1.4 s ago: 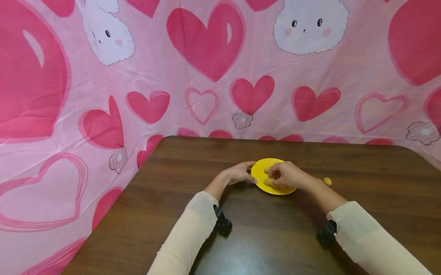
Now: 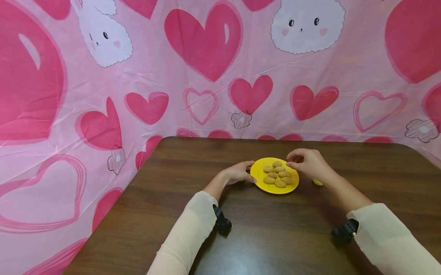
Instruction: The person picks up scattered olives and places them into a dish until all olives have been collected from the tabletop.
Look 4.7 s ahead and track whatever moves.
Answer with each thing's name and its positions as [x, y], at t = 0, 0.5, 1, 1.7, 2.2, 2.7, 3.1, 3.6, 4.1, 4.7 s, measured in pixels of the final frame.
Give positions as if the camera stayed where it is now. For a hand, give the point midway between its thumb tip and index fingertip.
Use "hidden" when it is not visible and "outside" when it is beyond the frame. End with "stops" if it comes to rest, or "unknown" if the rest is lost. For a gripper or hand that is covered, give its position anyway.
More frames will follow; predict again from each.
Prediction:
yellow-green olive: [326, 180] [326, 180] [326, 180] [326, 180] [326, 180] [325, 176] [322, 169] [318, 164] [310, 162] [293, 162]
right hand: [290, 163] [307, 164] [320, 169] [329, 182] [329, 183] [329, 179] [326, 172] [322, 167] [313, 165] [295, 164]

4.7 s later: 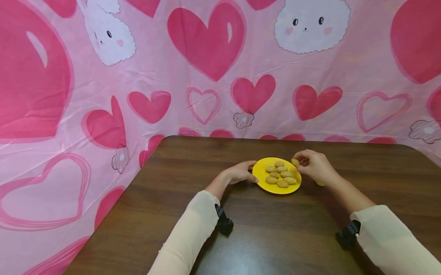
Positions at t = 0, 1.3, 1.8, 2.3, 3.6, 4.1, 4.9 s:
yellow-green olive: [295, 162] [270, 159] [268, 162] stops
right hand: [298, 165] [271, 161] [270, 164] [271, 164] [291, 157] [308, 163] [318, 179]

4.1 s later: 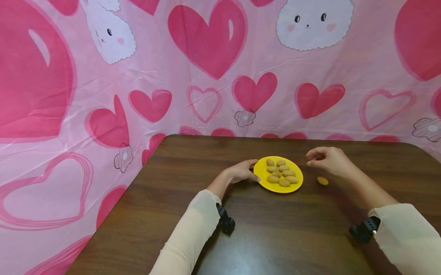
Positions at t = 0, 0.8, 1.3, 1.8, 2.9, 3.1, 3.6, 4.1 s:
yellow-green olive: [322, 180] [322, 180] [322, 180] [320, 177] [305, 166] [300, 166] [290, 168] hidden
right hand: [310, 161] [320, 177] [322, 182] [321, 179] [306, 169] [301, 168] [291, 170] unknown

